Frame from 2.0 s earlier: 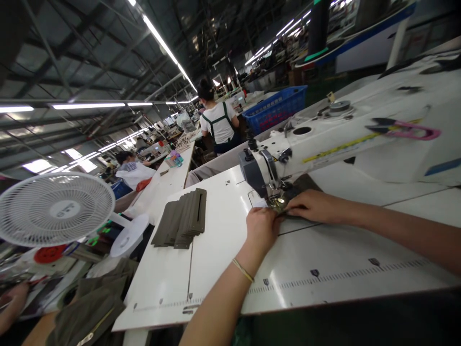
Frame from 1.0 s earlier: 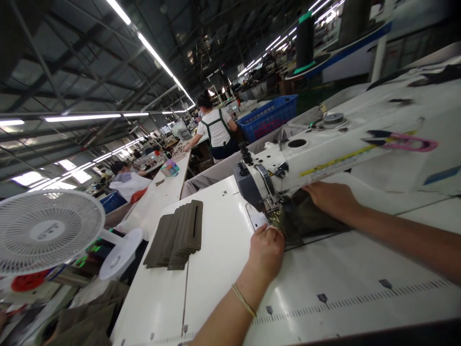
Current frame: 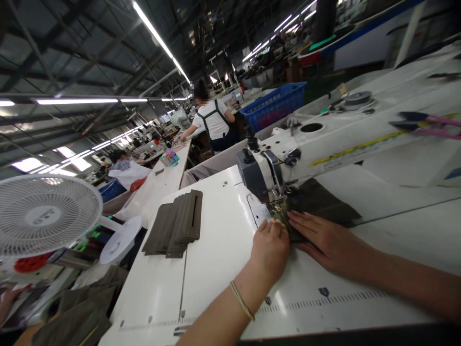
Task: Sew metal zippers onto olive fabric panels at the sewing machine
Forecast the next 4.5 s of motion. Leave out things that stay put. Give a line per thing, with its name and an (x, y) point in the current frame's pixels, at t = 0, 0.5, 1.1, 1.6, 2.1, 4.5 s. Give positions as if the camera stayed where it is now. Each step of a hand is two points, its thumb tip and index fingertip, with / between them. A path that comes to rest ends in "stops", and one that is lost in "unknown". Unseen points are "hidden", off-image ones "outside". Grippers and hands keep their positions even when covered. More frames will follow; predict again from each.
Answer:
olive fabric panel with metal zipper: (313, 208) (316, 205) (311, 205) (313, 200) (311, 201) (336, 224)
left hand: (285, 232)/(285, 229) (285, 230)/(287, 228) (279, 231)/(285, 229) (277, 224)/(283, 225) (280, 230)/(280, 223) (322, 257)/(319, 238)
right hand: (297, 237)/(284, 222) (308, 229)/(287, 223) (297, 232)/(283, 227) (295, 224)/(279, 222) (292, 223)/(281, 219) (336, 255)/(322, 255)

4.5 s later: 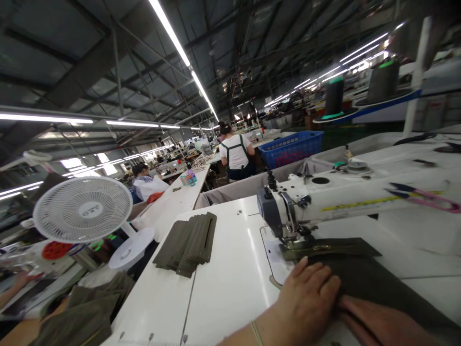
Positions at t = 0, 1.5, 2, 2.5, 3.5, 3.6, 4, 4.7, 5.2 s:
olive fabric panel with metal zipper: (353, 274) (337, 269) (339, 275) (354, 283) (342, 286) (343, 286) (338, 284) stops
left hand: (338, 307)/(335, 285) (301, 283)/(303, 296) (394, 320)/(397, 300) (291, 264)/(295, 260) (290, 256)/(294, 256) (290, 256)/(294, 256) (292, 254)/(293, 255) (289, 251)/(290, 256) (288, 255)/(291, 259)

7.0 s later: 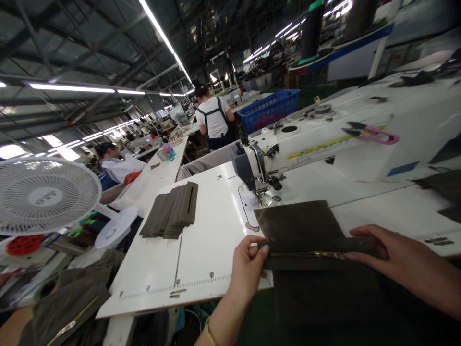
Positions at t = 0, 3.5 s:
olive fabric panel with metal zipper: (313, 258) (294, 269)
left hand: (275, 243)/(266, 245) (273, 266)/(280, 263)

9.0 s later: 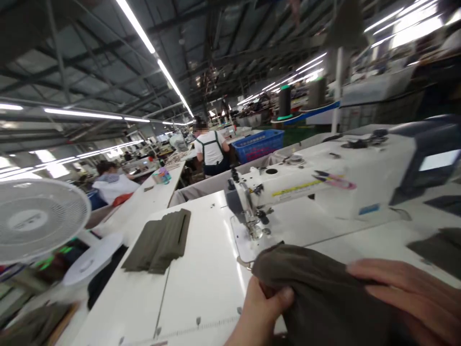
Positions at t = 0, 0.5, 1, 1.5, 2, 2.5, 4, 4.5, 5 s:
olive fabric panel with metal zipper: (321, 293) (276, 341) (263, 284) (272, 283) (308, 316) (301, 293) (287, 265) (287, 267) (286, 269)
left hand: (287, 285)/(287, 265) (241, 321)/(249, 332) (223, 316)/(243, 315) (261, 301)/(261, 302) (266, 330)/(263, 307) (284, 322)/(266, 265) (293, 318)/(260, 246) (210, 260)/(195, 249) (225, 283)/(227, 272)

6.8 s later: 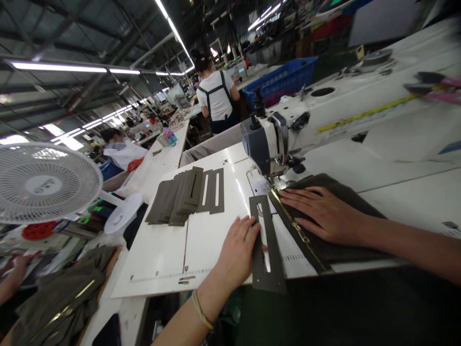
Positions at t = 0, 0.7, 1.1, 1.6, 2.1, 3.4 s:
olive fabric panel with metal zipper: (328, 226) (341, 230) (333, 226) (331, 226) (339, 234) (323, 208)
slotted olive fabric strip: (266, 242) (307, 245) (297, 234) (294, 232) (301, 237) (294, 217)
left hand: (262, 245)/(263, 226) (281, 220)/(287, 210) (277, 219)/(284, 209) (266, 218)/(284, 200) (268, 217)/(284, 203) (278, 199)/(281, 190)
right hand: (295, 217)/(278, 201) (305, 226)/(287, 202) (299, 218)/(279, 198) (292, 216)/(276, 198) (297, 218)/(282, 199) (300, 205)/(281, 187)

